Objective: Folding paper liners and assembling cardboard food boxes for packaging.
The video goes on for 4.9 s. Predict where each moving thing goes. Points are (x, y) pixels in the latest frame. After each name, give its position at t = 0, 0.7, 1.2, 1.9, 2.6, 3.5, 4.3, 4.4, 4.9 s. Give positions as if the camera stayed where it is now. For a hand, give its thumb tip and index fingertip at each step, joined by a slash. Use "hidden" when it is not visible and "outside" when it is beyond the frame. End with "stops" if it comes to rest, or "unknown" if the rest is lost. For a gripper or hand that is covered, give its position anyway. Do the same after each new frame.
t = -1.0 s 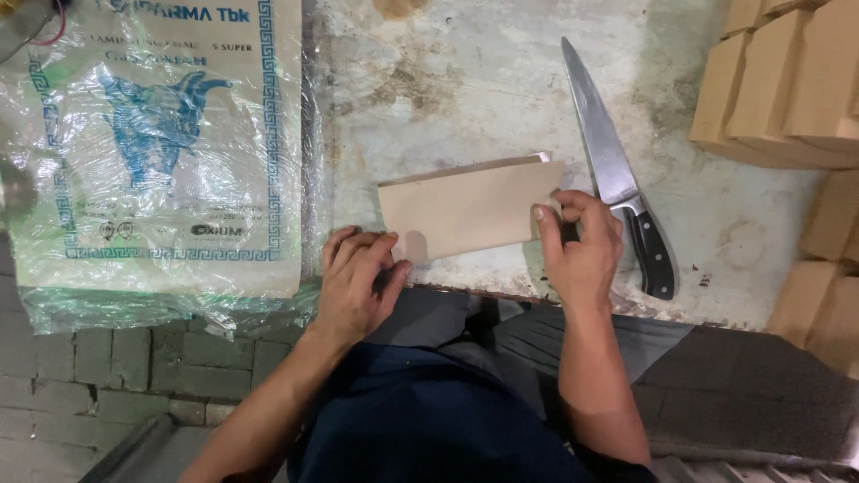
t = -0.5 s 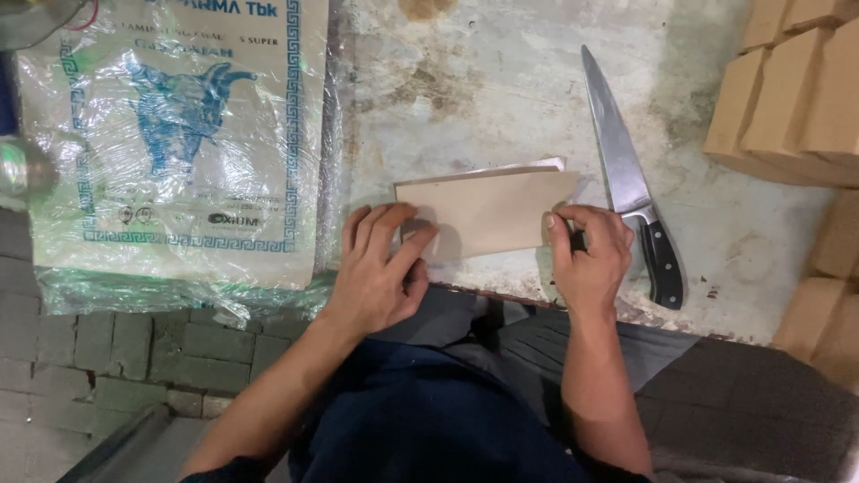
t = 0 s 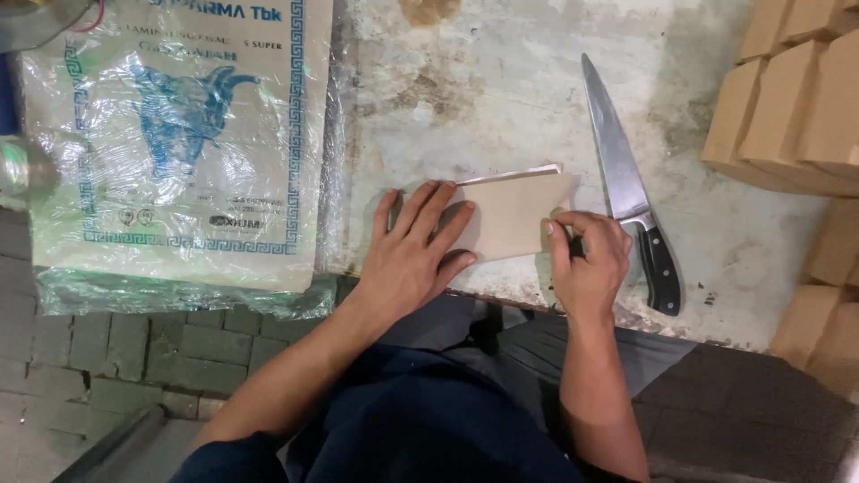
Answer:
folded brown paper liner: (482, 217) (481, 216) (479, 215) (478, 224) (474, 224) (471, 221) (487, 193) (495, 197) (497, 205)
large knife with black handle: (624, 184) (624, 184) (624, 184) (624, 184) (624, 184) (631, 178) (592, 357) (590, 360) (565, 370)
left hand: (476, 253)/(473, 206) (475, 251)/(469, 200) (472, 249)/(468, 199) (414, 278)/(422, 214) (415, 279)/(419, 214) (468, 302)/(472, 228) (529, 229)/(506, 142) (526, 239)/(526, 154) (520, 247)/(535, 172)
right hand: (548, 221)/(558, 218) (530, 229)/(556, 204) (466, 224)/(465, 179) (526, 250)/(558, 166) (476, 263)/(484, 182) (634, 242)/(651, 208) (593, 421)/(605, 378) (585, 423)/(593, 387) (571, 427)/(567, 399)

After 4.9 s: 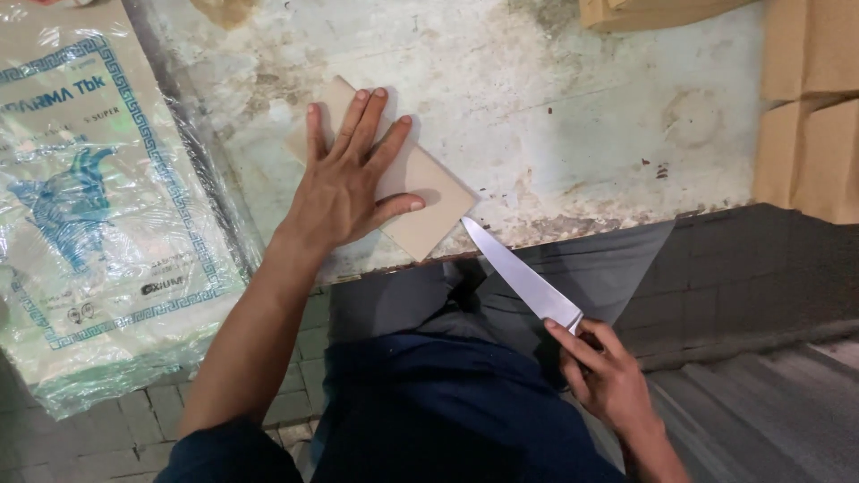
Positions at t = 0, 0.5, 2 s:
folded brown paper liner: (384, 169) (402, 189) (418, 207)
large knife with black handle: (544, 298) (500, 285) (496, 278)
left hand: (426, 200)/(407, 119) (443, 236)/(458, 153) (476, 255)/(458, 166)
right hand: (567, 352)/(550, 327) (525, 347)/(547, 321) (489, 319)/(481, 323)

